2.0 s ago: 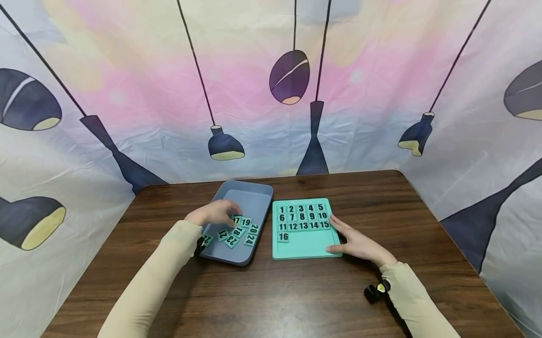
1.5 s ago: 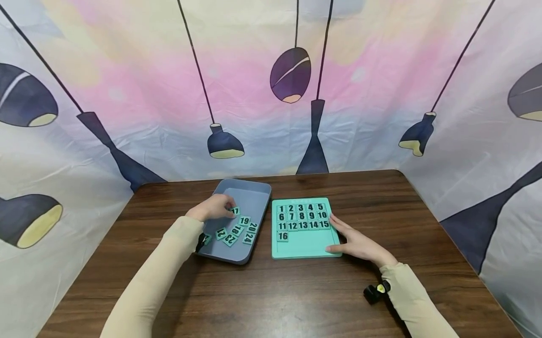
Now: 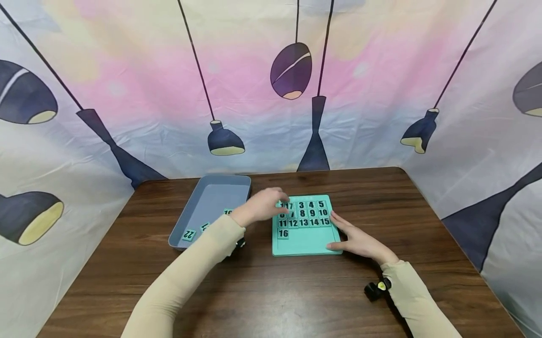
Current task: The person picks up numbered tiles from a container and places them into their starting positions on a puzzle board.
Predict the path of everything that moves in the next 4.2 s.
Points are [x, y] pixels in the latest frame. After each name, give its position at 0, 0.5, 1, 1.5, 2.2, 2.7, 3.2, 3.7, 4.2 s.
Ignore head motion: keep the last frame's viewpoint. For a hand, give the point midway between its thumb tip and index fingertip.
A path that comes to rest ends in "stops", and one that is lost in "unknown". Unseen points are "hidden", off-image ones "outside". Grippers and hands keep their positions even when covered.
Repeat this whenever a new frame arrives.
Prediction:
green number tile 17: [290, 206] [295, 230] stops
green number tile 18: [224, 225] [224, 225] [224, 225] [224, 225] [224, 225] [224, 225] [224, 225] [204, 226] [207, 221]
left hand: [283, 208] [289, 232] [288, 235] [287, 237] [286, 231] [233, 201] [209, 217] [210, 226] [206, 218]

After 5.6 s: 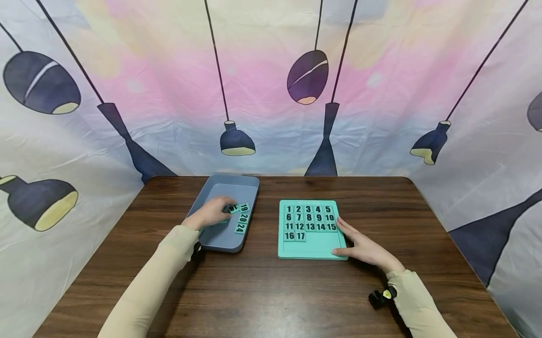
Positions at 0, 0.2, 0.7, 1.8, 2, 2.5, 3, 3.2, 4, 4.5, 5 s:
green number tile 18: [233, 208] [234, 208] [236, 209] [254, 197] [267, 197] [302, 214] [311, 236] stops
left hand: [227, 209] [227, 209] [230, 211] [245, 199] [259, 198] [295, 217] [304, 238] [304, 239] [302, 239] [292, 239] [282, 216]

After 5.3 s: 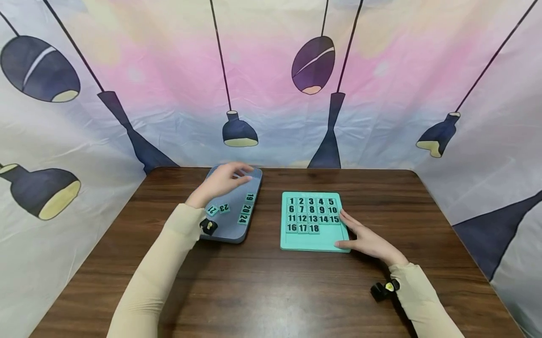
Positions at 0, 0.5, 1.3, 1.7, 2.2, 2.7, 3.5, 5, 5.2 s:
green number tile 19: [250, 197] [250, 197] [247, 194] [244, 190] [244, 190] [246, 192] [255, 173] [325, 226] [325, 227]
left hand: [247, 176] [243, 179] [239, 197] [235, 195] [238, 191] [240, 192] [248, 174] [318, 229] [317, 231]

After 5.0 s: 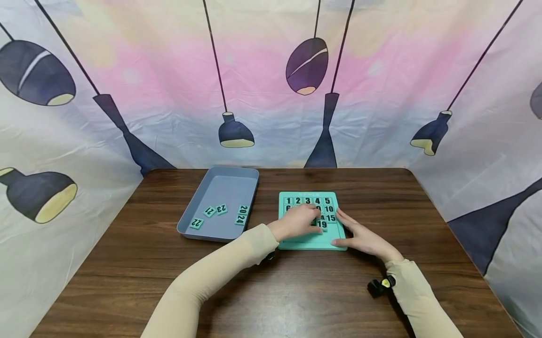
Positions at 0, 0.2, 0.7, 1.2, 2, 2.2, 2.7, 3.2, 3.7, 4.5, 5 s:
left hand: [315, 228] [314, 229] [315, 231] [316, 230] [315, 231] [313, 229] [273, 194] [246, 185] [242, 210] [238, 214] [231, 209]

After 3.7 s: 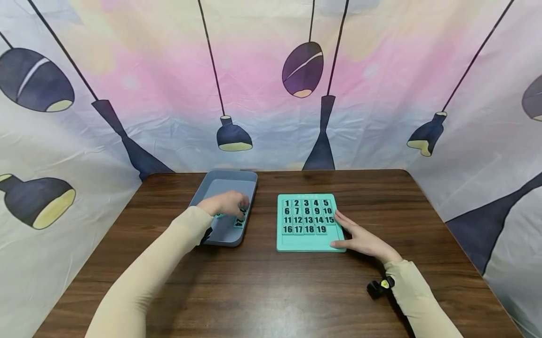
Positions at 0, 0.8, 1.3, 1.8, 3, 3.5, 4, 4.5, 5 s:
green number tile 20: [242, 212] [241, 213] [238, 214] [238, 202] [308, 196] [330, 211] [331, 223] [332, 226] [332, 229]
left hand: [240, 212] [237, 217] [229, 211] [229, 200] [301, 195] [321, 208] [323, 221] [323, 226] [327, 230]

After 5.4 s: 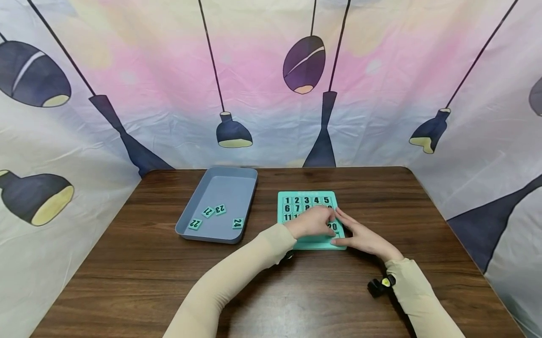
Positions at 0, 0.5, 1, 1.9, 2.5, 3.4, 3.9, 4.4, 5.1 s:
green number tile 21: [208, 212] [208, 212] [208, 212] [208, 212] [208, 212] [209, 212] [212, 206] [223, 190] [285, 203]
left hand: [328, 231] [326, 229] [325, 230] [250, 186] [199, 202] [201, 213] [203, 205] [213, 187] [275, 201]

